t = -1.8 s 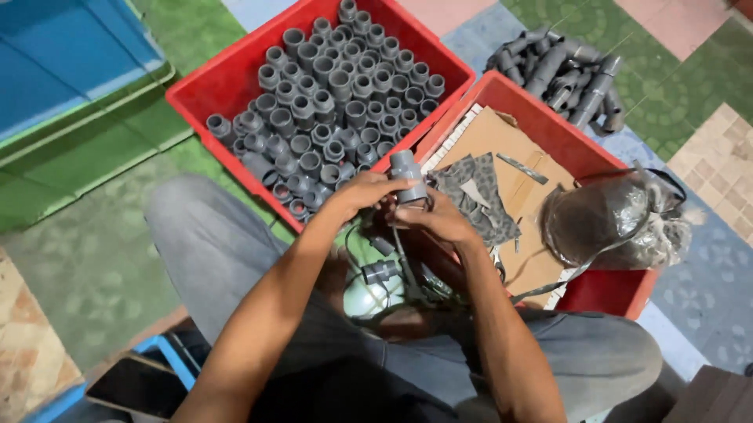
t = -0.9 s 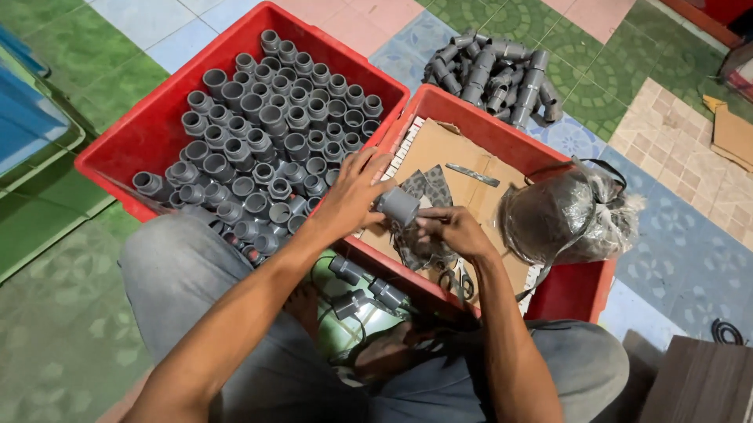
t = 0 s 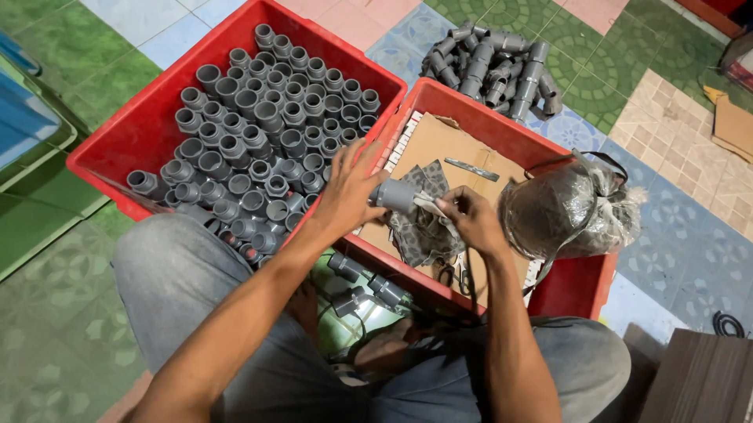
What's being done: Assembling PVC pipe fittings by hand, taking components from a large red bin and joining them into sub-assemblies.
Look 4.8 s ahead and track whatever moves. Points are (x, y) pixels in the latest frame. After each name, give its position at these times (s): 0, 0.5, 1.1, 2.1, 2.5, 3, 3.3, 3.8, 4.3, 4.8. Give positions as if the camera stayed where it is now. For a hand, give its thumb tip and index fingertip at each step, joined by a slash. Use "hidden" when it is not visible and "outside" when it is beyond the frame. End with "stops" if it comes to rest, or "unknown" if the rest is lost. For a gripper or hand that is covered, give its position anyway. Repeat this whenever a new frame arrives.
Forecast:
gray PVC adapter fitting: (394, 196) (409, 208) (417, 204) (402, 242) (400, 229) (414, 239) (409, 239) (417, 245) (453, 257) hidden
gray plastic tying strap: (433, 207) (456, 276) (454, 270) (400, 198) (465, 180) (491, 187) (454, 148) (443, 148) (422, 187) (407, 221)
left hand: (381, 212)/(385, 177) (402, 228)/(407, 183) (383, 190)/(383, 186) (389, 145)/(392, 148) (406, 189)/(401, 167) (418, 227)/(421, 224) (422, 174)/(421, 185) (364, 134)/(370, 143) (353, 138)/(355, 147) (400, 212)/(391, 216)
right hand: (436, 209)/(441, 203) (395, 227)/(420, 200) (407, 222)/(421, 203) (391, 261)/(396, 231) (405, 191)/(414, 239) (500, 175)/(445, 172) (398, 244)/(394, 217) (433, 233)/(437, 228) (474, 235)/(477, 219) (418, 229)/(428, 245)

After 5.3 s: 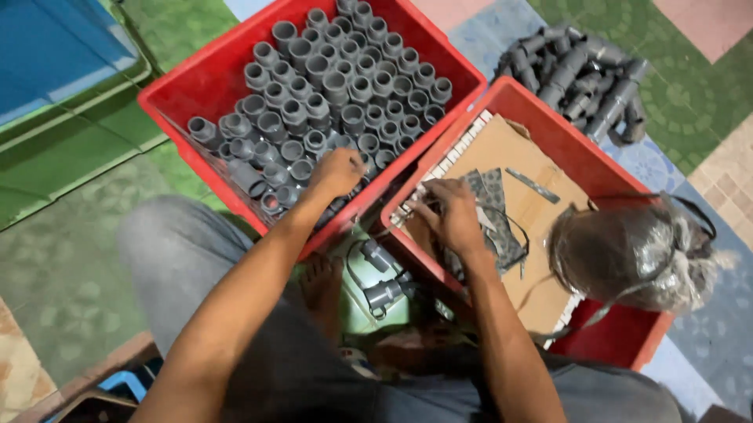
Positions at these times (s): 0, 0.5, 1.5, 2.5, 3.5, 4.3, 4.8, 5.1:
gray PVC adapter fitting: hidden hidden (385, 139) (421, 209) (419, 184) (446, 215) (455, 209) (461, 238)
gray plastic tying strap: (388, 194) hidden hidden (515, 238) (481, 221) (469, 223) (420, 196) (458, 182)
left hand: (362, 168)/(362, 167) (343, 159)/(340, 168) (397, 163)/(384, 132) (406, 221)/(417, 190) (408, 198)/(415, 162) (425, 231)/(434, 193) (414, 197)/(415, 193) (458, 168)/(454, 167)
right hand: (409, 206)/(420, 185) (369, 155)/(371, 158) (389, 141)/(401, 127) (413, 235)/(412, 222) (509, 224)/(503, 217) (449, 236)/(460, 202) (458, 230)/(463, 220) (468, 259)/(472, 221)

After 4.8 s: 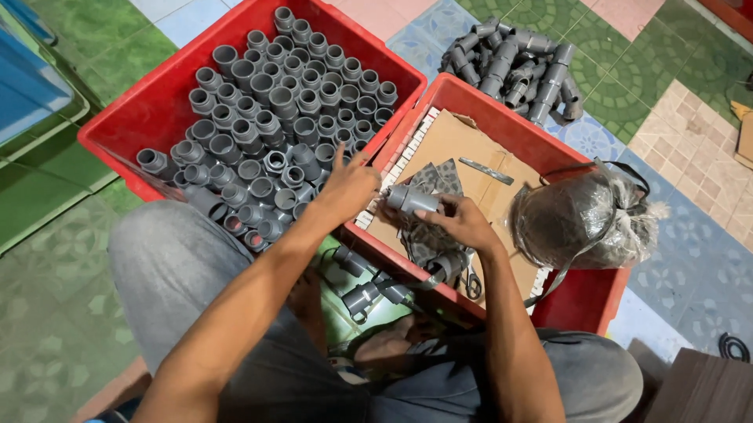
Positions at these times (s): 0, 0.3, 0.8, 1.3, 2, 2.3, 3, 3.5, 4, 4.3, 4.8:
gray PVC adapter fitting: (445, 267) (445, 267) (445, 267) (445, 267) (445, 267) (438, 288) hidden hidden hidden hidden (363, 311)
gray PVC adapter fitting: (413, 201) (422, 227) (405, 231) (427, 228) (423, 217) (422, 243) (386, 285) (375, 274) (379, 276) (372, 287) (372, 287)
gray plastic tying strap: (382, 195) (410, 174) (466, 132) (353, 131) (416, 95) (387, 157) (405, 179) (417, 156) (478, 152) (445, 148) (431, 155)
left hand: (376, 197)/(376, 193) (406, 161)/(404, 160) (422, 233)/(411, 215) (410, 152)/(407, 119) (406, 163)/(405, 171) (362, 115)/(365, 133) (401, 127)/(417, 135) (434, 191)/(425, 207) (410, 233)/(412, 240) (403, 234)/(401, 229) (394, 209)/(394, 207)
right hand: (419, 221)/(423, 210) (431, 246)/(432, 211) (449, 165)/(435, 172) (414, 195)/(421, 217) (412, 239)/(417, 212) (418, 257)/(417, 242) (399, 230)/(393, 242) (420, 239)/(417, 208) (453, 177)/(433, 188) (431, 251)/(439, 245) (456, 232)/(470, 225)

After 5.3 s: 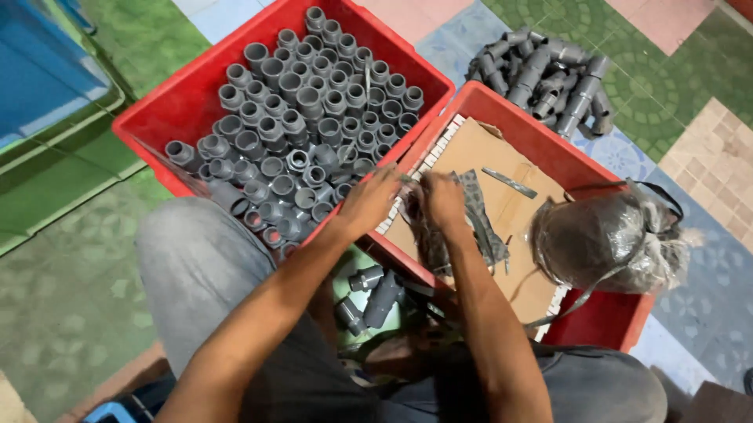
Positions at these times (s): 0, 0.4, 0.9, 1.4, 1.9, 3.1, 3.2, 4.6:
gray PVC adapter fitting: hidden hidden hidden hidden hidden (343, 148) (369, 156) (388, 179)
gray plastic tying strap: (408, 179) (398, 191) (404, 208) (398, 193) (431, 169) (444, 168) (478, 188) (437, 190)
left hand: (390, 198)/(400, 173) (384, 199)/(391, 189) (385, 197)/(386, 192) (371, 190)/(379, 186) (308, 194)/(306, 195) (357, 162)/(338, 131) (368, 177)/(349, 145) (383, 200)/(382, 164)
right hand: (413, 188)/(419, 182) (452, 231)/(459, 195) (489, 262)/(498, 243) (423, 225)/(437, 220) (338, 172)/(341, 166) (347, 126)/(352, 121) (389, 146)/(381, 133) (476, 198)/(478, 196)

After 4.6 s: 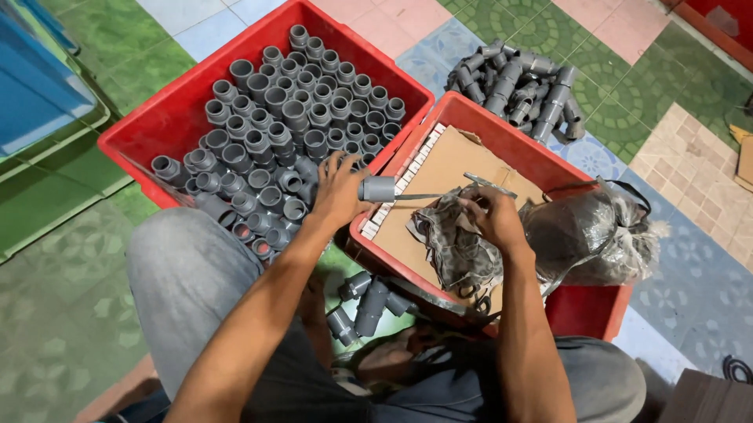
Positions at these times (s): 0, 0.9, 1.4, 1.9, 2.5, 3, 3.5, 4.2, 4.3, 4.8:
gray PVC adapter fitting: (375, 189) (405, 207) (469, 217) (501, 220) stops
gray PVC adapter fitting: hidden hidden hidden hidden hidden hidden hidden (328, 150) (344, 138) (399, 213)
gray plastic tying strap: (424, 196) (374, 212) (410, 182) (450, 158) (395, 201) (377, 224) (383, 221) (392, 218) stops
left hand: (371, 208)/(369, 174) (383, 226)/(384, 189) (374, 160)/(381, 163) (396, 199)/(400, 166) (380, 193)/(380, 192) (304, 202)/(300, 194) (298, 207)/(300, 208) (326, 169)/(315, 153) (342, 154)/(330, 139) (382, 217)/(407, 192)
right hand: (461, 203)/(463, 201) (410, 221)/(419, 200) (474, 231)/(487, 209) (424, 179)/(414, 215) (405, 226)/(414, 214) (338, 185)/(341, 177) (322, 190)/(325, 191) (322, 164)/(340, 152) (343, 155)/(358, 141) (399, 199)/(401, 207)

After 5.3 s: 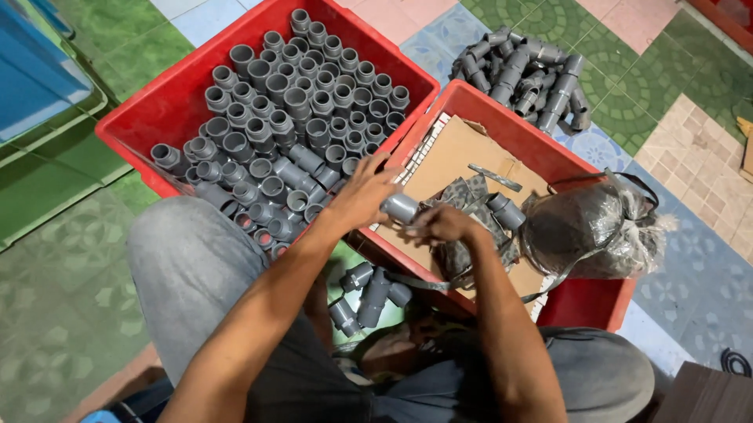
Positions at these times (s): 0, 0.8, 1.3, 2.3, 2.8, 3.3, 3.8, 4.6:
gray PVC adapter fitting: (399, 208) (410, 217) (409, 220) (398, 191) (399, 193) (418, 208) (475, 189) (490, 181)
gray plastic tying strap: (424, 282) (444, 193) (436, 199) (443, 208) (446, 206) (387, 204) (428, 171) (409, 124)
left hand: (385, 220)/(401, 191) (398, 235)/(405, 203) (400, 236)/(409, 206) (395, 209)/(393, 177) (394, 212)/(396, 177) (393, 229)/(396, 198) (399, 167)/(404, 175) (390, 128)/(387, 132)
right hand: (411, 238)/(410, 237) (479, 192)/(476, 193) (451, 200)/(451, 200) (470, 209)/(469, 208) (474, 211)/(472, 213) (430, 214)/(441, 207) (471, 208)/(505, 175) (467, 188)/(463, 205)

